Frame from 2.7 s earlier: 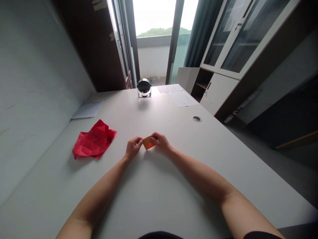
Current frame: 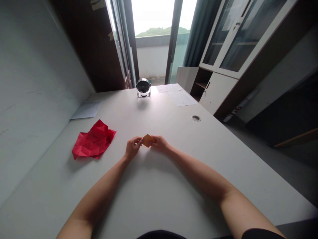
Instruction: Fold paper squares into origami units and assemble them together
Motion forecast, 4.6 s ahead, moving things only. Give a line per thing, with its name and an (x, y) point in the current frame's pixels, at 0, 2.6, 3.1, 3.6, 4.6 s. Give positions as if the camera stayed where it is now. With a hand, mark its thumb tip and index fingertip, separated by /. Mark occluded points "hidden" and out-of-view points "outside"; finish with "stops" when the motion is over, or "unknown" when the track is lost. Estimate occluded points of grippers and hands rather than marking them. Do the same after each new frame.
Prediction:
folded orange origami paper: (147, 141) (148, 139) (147, 138) (146, 136) (145, 134)

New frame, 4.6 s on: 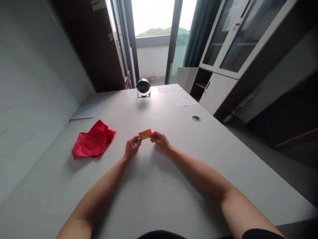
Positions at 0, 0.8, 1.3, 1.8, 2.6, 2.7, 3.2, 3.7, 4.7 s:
folded orange origami paper: (145, 134) (145, 138) (145, 136) (145, 136) (145, 139) (146, 139) (146, 141) stops

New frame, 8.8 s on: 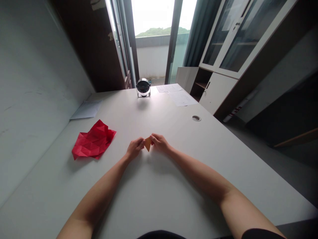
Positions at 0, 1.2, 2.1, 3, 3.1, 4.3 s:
left hand: (145, 141)/(144, 146) (143, 139)/(145, 141) (148, 145)/(148, 138) (145, 142)/(145, 140) (145, 141)/(144, 139) (144, 140)/(144, 133)
right hand: (150, 137)/(152, 143) (149, 140)/(148, 142) (149, 139)/(151, 140) (149, 141)/(150, 139) (148, 142)/(149, 136) (147, 143)/(149, 142)

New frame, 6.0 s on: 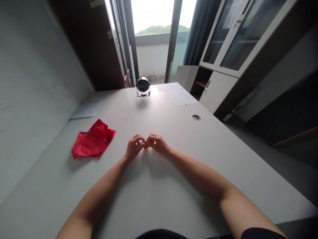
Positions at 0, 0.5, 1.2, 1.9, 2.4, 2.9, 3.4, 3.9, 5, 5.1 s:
folded orange origami paper: (146, 145) (147, 145) (146, 145) (142, 140) (142, 138) (143, 137) (144, 137) (145, 139) stops
left hand: (143, 143)/(145, 143) (143, 142)/(143, 142) (143, 142)/(143, 142) (137, 136)/(136, 137) (135, 135)/(134, 136) (139, 140)/(142, 132) (142, 140)/(142, 133) (143, 141)/(143, 141) stops

